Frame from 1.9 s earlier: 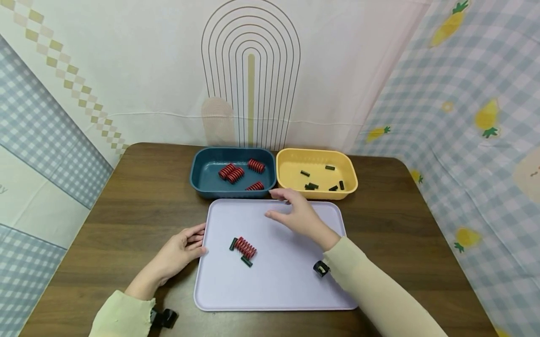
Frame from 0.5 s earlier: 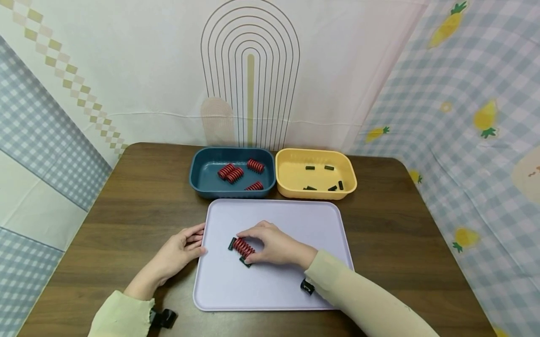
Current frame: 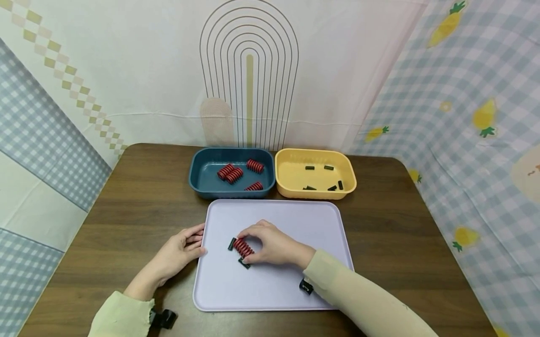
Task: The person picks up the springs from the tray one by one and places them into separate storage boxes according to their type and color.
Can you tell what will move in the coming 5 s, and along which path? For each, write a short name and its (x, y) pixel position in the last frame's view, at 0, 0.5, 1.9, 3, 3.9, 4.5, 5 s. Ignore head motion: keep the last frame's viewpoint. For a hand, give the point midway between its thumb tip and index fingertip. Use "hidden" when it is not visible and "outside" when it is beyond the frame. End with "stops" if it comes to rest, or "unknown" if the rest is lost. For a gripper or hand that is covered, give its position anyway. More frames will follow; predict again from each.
red coil spring: (244, 248) (247, 238) (258, 178) (262, 183) stops
small dark green spring: (244, 263) (244, 263) (244, 263) (244, 263) (244, 263) (270, 226) (270, 225)
right hand: (242, 249) (247, 239) (256, 178) (258, 177) (269, 211) (272, 229) (273, 229)

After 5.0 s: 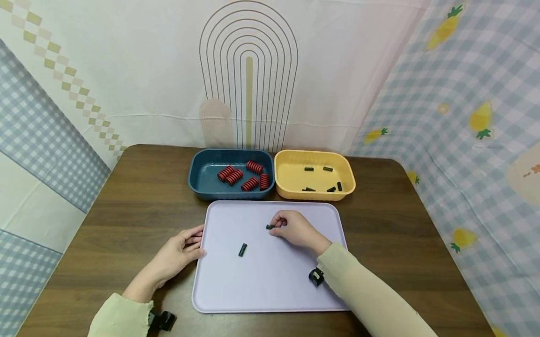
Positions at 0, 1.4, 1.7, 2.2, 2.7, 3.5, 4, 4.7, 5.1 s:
small dark green spring: (271, 227) (303, 187) (311, 182) (319, 180) (311, 189) stops
right hand: (272, 230) (304, 189) (310, 184) (319, 182) (321, 179) (295, 186) (268, 209) (244, 244) (243, 249)

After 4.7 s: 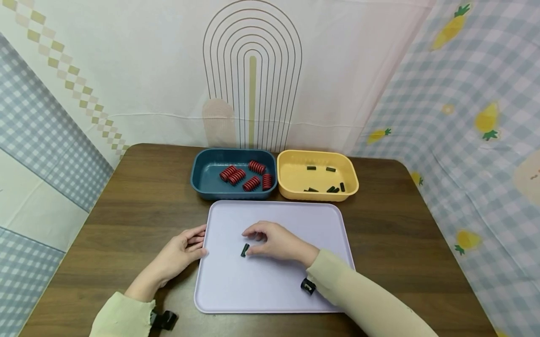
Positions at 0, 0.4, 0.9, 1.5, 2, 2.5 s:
small dark green spring: (245, 250) (245, 250) (246, 251) (259, 227) (303, 185) hidden
right hand: (247, 245) (246, 249) (248, 253) (262, 230) (303, 189) unknown

